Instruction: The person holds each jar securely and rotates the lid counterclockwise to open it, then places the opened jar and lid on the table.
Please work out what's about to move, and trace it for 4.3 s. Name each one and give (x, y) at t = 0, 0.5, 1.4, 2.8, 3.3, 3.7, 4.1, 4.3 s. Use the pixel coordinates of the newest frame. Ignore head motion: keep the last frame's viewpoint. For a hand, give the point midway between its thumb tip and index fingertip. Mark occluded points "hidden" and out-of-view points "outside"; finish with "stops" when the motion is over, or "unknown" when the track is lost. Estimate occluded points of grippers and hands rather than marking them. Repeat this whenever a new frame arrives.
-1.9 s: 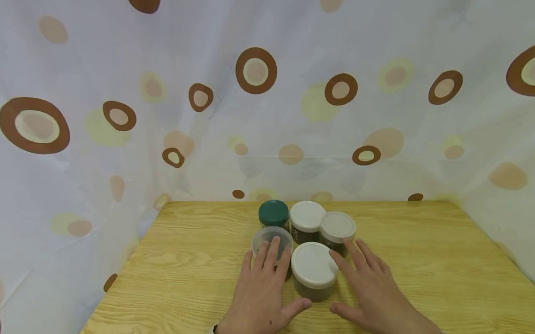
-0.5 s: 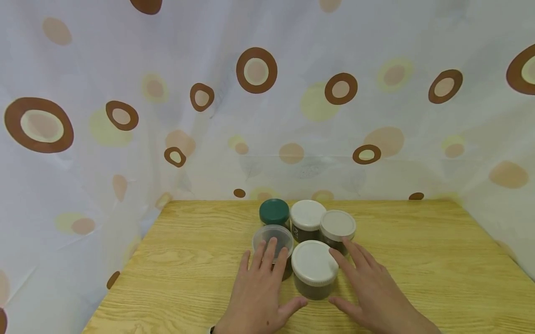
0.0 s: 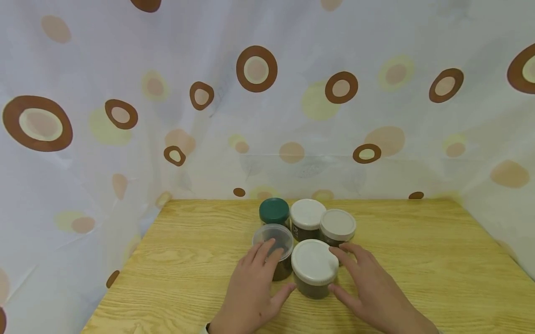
clear jar of coffee beans: (275, 253) (275, 253) (275, 253) (276, 254) (273, 255) (270, 254) (288, 271) (294, 278)
translucent plastic lid: (273, 241) (273, 241) (273, 241) (274, 242) (271, 242) (271, 244) (292, 265) (299, 274)
left hand: (294, 263) (284, 250) (273, 240) (279, 239) (274, 238) (274, 242) (292, 260) (299, 267)
right hand: (332, 263) (334, 263) (341, 266) (341, 270) (340, 269) (337, 273) (328, 275) (324, 277)

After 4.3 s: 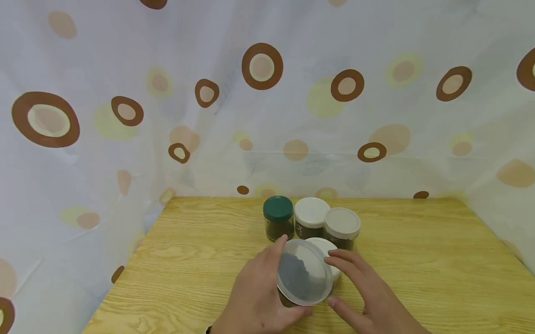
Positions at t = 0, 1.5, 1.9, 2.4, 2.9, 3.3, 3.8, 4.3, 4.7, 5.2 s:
clear jar of coffee beans: (299, 276) (313, 277) (309, 270) (310, 268) (310, 268) (308, 267) (308, 267) (308, 268) stops
translucent plastic lid: (304, 272) (326, 272) (324, 267) (324, 262) (325, 263) (324, 261) (324, 262) (324, 264) (325, 269) (327, 269)
left hand: (304, 265) (319, 271) (314, 265) (312, 262) (313, 264) (313, 264) (314, 264) (314, 266) stops
right hand: (329, 275) (334, 272) (333, 266) (324, 253) (323, 254) (322, 255) (325, 260) (326, 264) (329, 272) (335, 279)

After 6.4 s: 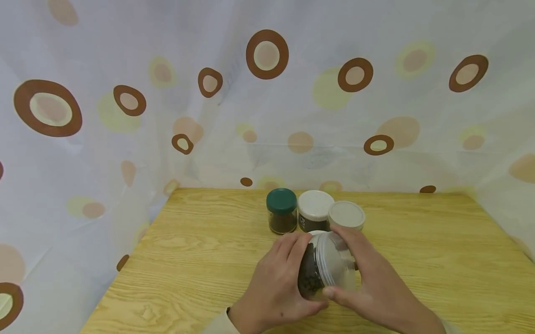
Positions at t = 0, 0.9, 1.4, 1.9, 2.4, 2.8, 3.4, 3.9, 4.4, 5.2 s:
translucent plastic lid: (337, 263) (334, 264) (332, 267) (331, 263) (330, 265) (328, 265) stops

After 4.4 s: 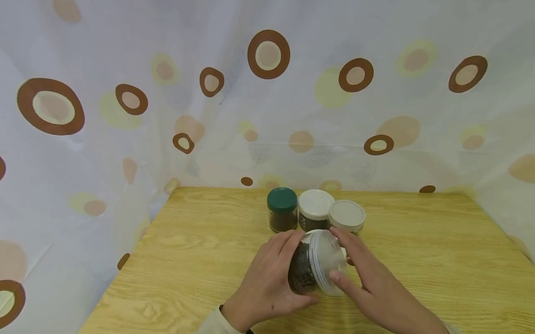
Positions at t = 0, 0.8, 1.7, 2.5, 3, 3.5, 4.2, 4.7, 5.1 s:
right hand: (334, 244) (326, 255) (328, 253) (329, 246) (323, 255) (322, 255) (330, 248) (324, 258) (325, 262)

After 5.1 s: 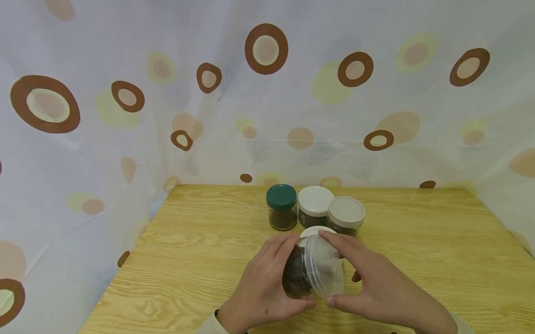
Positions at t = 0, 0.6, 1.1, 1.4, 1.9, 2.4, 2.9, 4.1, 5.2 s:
clear jar of coffee beans: (301, 267) (302, 267) (304, 268) (303, 269) (300, 270) (300, 270) (294, 268) (235, 217) (206, 210)
translucent plastic lid: (324, 266) (325, 266) (327, 266) (326, 267) (324, 269) (324, 269) (332, 266) (361, 261) (367, 264)
left hand: (314, 264) (314, 264) (315, 264) (314, 265) (314, 265) (314, 265) (304, 259) (232, 211) (210, 203)
right hand: (324, 259) (332, 242) (328, 247) (322, 253) (323, 265) (324, 263) (328, 260) (358, 255) (362, 257)

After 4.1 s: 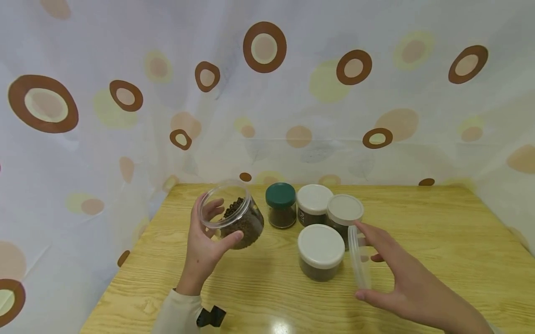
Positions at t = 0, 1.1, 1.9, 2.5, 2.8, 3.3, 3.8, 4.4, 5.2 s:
clear jar of coffee beans: (234, 216) (205, 209) (201, 210) stops
translucent plastic lid: (359, 259) (366, 261) (367, 266) (376, 263) (390, 252) (405, 231) (400, 222) stops
left hand: (231, 209) (209, 202) (205, 208) (198, 207) (210, 213) (233, 229) (226, 222) (232, 225) (236, 228)
right hand: (357, 253) (361, 255) (362, 259) (371, 257) (385, 246) (399, 226) (397, 222) stops

